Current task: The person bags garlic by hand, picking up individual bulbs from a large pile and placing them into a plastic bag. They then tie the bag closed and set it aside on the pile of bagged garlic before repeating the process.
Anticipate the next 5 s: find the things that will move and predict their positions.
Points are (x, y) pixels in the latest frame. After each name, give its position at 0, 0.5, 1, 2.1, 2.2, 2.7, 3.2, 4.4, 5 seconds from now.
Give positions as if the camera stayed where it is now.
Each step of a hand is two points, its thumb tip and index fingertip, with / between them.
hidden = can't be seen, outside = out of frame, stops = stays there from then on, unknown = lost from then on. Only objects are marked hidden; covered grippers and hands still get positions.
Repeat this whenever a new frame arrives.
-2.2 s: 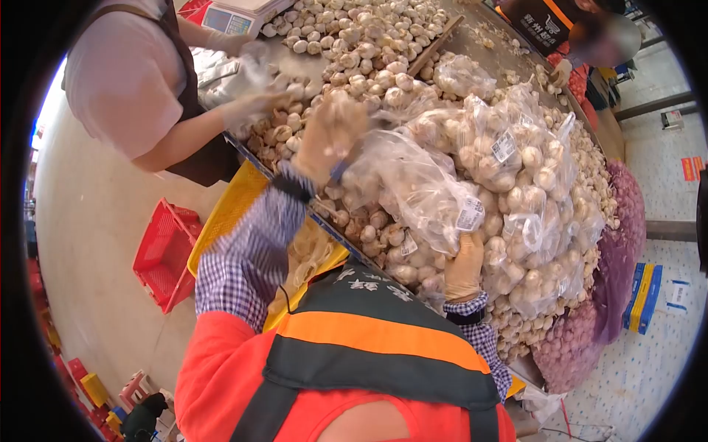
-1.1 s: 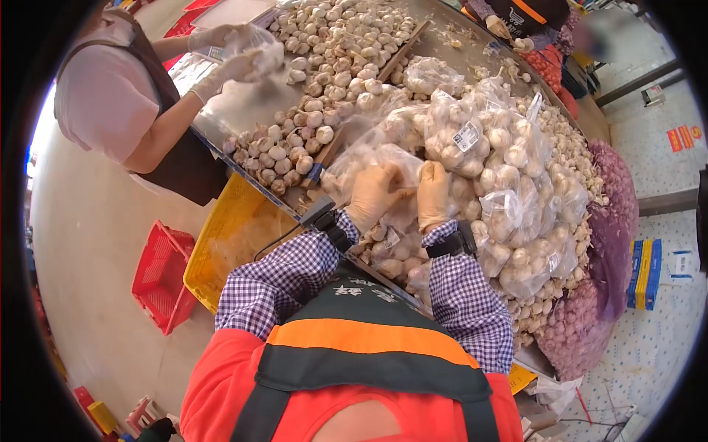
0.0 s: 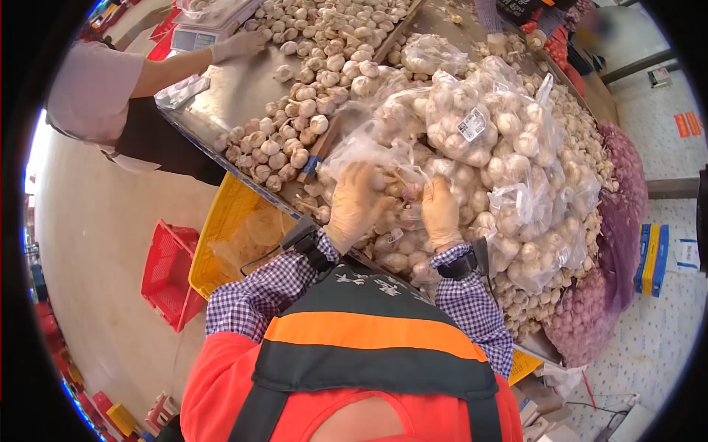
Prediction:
clear plastic bag of garlic: (382, 177) (374, 166) (374, 166) (374, 166) (374, 166) (374, 166) (374, 166) (382, 187) (388, 190)
handful of garlic bulbs: hidden (368, 191) (373, 182) (305, 62) hidden hidden hidden hidden hidden
left hand: (385, 196)/(374, 165) (374, 199)/(375, 164) (369, 199)/(389, 168) (277, 54)/(312, 54) (287, 50)/(315, 55) (378, 181)/(373, 158) (362, 173)/(366, 152) (381, 202)/(396, 185) (383, 210)/(378, 201)
right hand: (425, 186)/(430, 183) (393, 199)/(387, 180) (400, 199)/(397, 181) (364, 45)/(360, 50) (369, 65)/(365, 63) (390, 177)/(397, 152) (389, 172)/(391, 161) (391, 232)/(401, 201) (409, 232)/(423, 208)

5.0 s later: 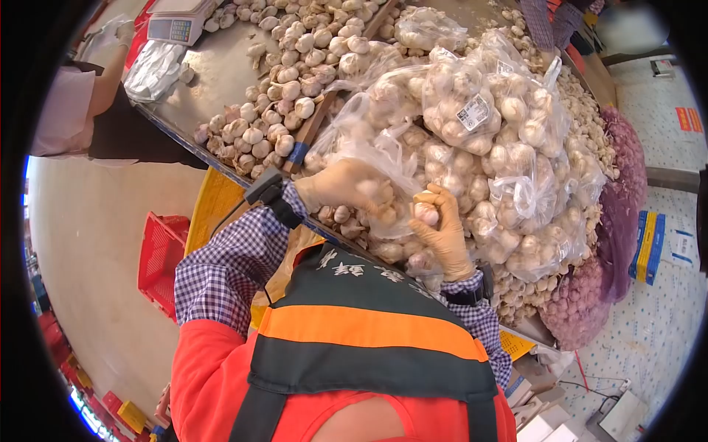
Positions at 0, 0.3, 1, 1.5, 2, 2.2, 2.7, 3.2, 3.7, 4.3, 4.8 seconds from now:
clear plastic bag of garlic: (382, 182) (367, 176) (357, 181) (372, 186) (379, 184) (377, 182) (367, 179) (362, 184) (299, 253) hidden hidden
clear plastic bag of garlic: (454, 175) (454, 175) (454, 175) (454, 175) (454, 175) (454, 175) (454, 175) (454, 175) (454, 175) (429, 206) (395, 223)
pinkish garlic bulb: (427, 213) (425, 198) hidden hidden hidden hidden hidden hidden hidden hidden hidden
handful of garlic bulbs: (374, 193) (347, 153) (279, 78) hidden hidden hidden hidden hidden hidden hidden hidden
white garlic bulb: hidden hidden hidden hidden hidden (377, 192) (353, 136) (322, 68) hidden hidden hidden
left hand: (376, 202)/(370, 191) (318, 131)/(360, 139) (256, 73)/(294, 73) (376, 224)/(389, 199) (375, 199)/(388, 188) (376, 185)/(390, 182) (374, 207)/(379, 188) (306, 49)/(337, 60) (293, 254)/(305, 242) (426, 223)/(418, 186) (415, 195)/(398, 188)
right hand: (404, 227)/(420, 201) (416, 198)/(419, 177) (338, 125)/(336, 129) (398, 232)/(400, 197) (389, 221)/(397, 193) (383, 225)/(393, 201) (404, 203)/(403, 184) (372, 227)/(384, 190) (428, 203)/(439, 186) (447, 191)/(450, 188) (429, 169)/(413, 173)

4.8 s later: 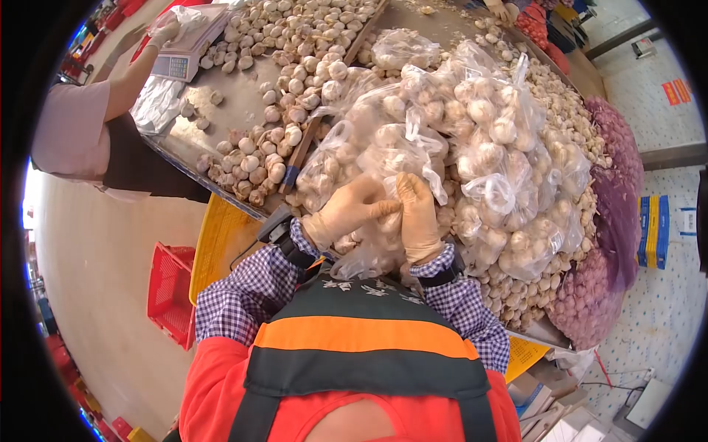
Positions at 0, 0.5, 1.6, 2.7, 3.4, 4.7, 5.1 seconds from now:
clear plastic bag of garlic: (376, 230) (359, 218) (319, 212) (292, 233) (255, 256) (285, 222) (282, 233)
left hand: (392, 202)/(377, 198) (341, 179)/(341, 176) (298, 179)/(306, 180) (287, 202)/(286, 206) (313, 239)/(312, 206) (329, 206)/(317, 187) (327, 215)/(320, 190)
right hand: (401, 175)/(388, 182) (389, 198)/(382, 202) (340, 195)/(355, 173) (310, 216)/(305, 209) (323, 230)/(323, 219) (354, 227)/(343, 180) (367, 217)/(365, 180)

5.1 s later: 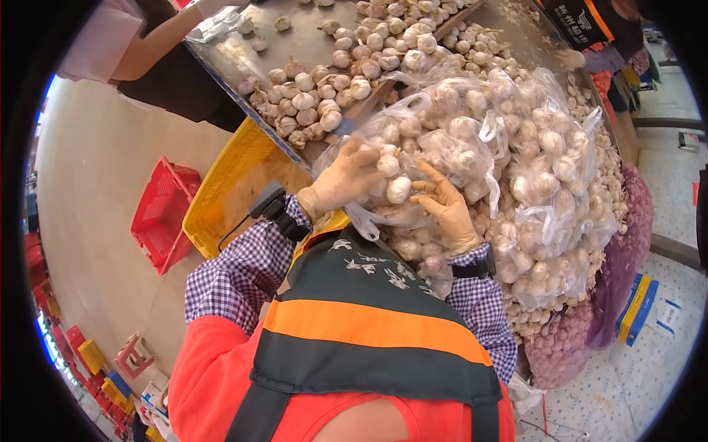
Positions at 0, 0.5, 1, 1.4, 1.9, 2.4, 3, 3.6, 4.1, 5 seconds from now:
handful of garlic bulbs: (387, 165) (376, 180) (327, 78) hidden hidden hidden hidden hidden hidden hidden
white garlic bulb: (398, 190) (397, 198) (395, 202) (320, 233) hidden hidden hidden hidden hidden hidden
left hand: (377, 184)/(377, 155) (377, 196)/(375, 168) (307, 63)/(332, 63) (418, 176)/(430, 158) (383, 157)/(379, 159) (370, 200)/(380, 168) (374, 204)/(386, 175) (315, 96)/(352, 96) (397, 178)/(408, 157) (371, 90)/(381, 89)
right hand: (419, 200)/(426, 162) (399, 212)/(404, 187) (388, 212)/(399, 191) (324, 249)/(321, 219) (393, 201)/(400, 190) (369, 206)/(388, 190) (425, 116)/(413, 121) (395, 184)/(404, 168) (408, 191)/(423, 179) (399, 219)/(398, 195)

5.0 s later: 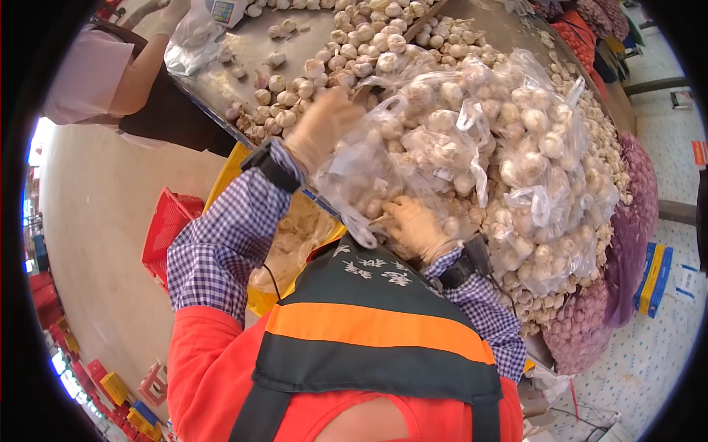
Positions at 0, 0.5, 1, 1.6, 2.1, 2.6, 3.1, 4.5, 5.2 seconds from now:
clear plastic bag of garlic: (365, 190) (365, 190) (347, 196) (384, 193) (385, 201) (385, 200) (397, 203) hidden hidden
labeled plastic bag of garlic: (442, 152) (442, 152) (442, 152) (442, 152) (441, 148) (449, 146) (440, 151) (388, 185) (399, 182)
left hand: (343, 99)/(354, 97) (378, 219)/(396, 193) (325, 106)/(326, 96) (374, 72)/(380, 77) (405, 139)/(405, 133) (396, 152)/(395, 141) (419, 148)/(413, 128) (355, 143)/(352, 142) (376, 170)/(373, 159)
right hand: (391, 220)/(387, 197) (419, 201)/(418, 194) (334, 182)/(334, 169) (332, 184)/(340, 165) (346, 192)/(360, 180) (409, 196)/(420, 184) (464, 158)/(468, 145) (423, 182)/(420, 188) (387, 209)/(393, 189)

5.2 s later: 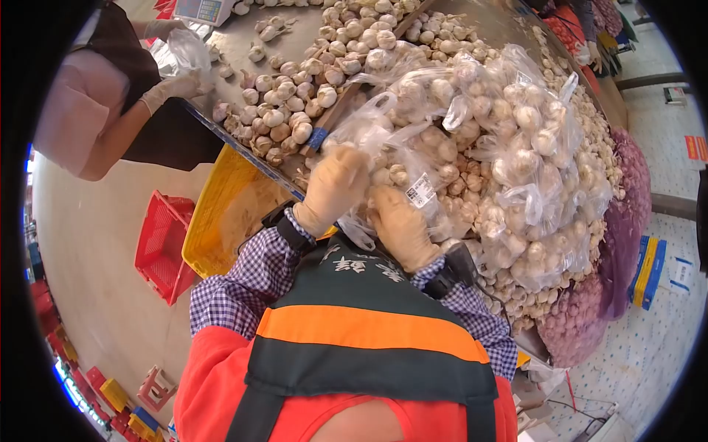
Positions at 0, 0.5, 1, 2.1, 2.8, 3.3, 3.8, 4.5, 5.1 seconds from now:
labeled plastic bag of garlic: (389, 182) (380, 180) (374, 186) (374, 186) (374, 186) (374, 186) (374, 186) (374, 186) (385, 191)
white garlic bulb: hidden hidden (391, 188) (364, 133) hidden hidden hidden hidden hidden
white garlic bulb: hidden hidden hidden hidden hidden hidden (407, 175) (367, 40) hidden
left hand: (366, 170)/(362, 159) (363, 217)/(367, 175) (359, 214)/(367, 186) (310, 134)/(335, 125) (349, 183)/(356, 172) (356, 184)/(357, 161) (373, 181)/(393, 148) (336, 125)/(363, 123) (374, 203)/(385, 194)
right hand: (378, 209)/(383, 189) (372, 219)/(391, 188) (381, 198)/(390, 180) (383, 114)/(356, 126) (388, 178)/(373, 157) (380, 178)/(379, 170) (402, 184)/(409, 172) (405, 57)/(380, 59) (401, 224)/(402, 205)

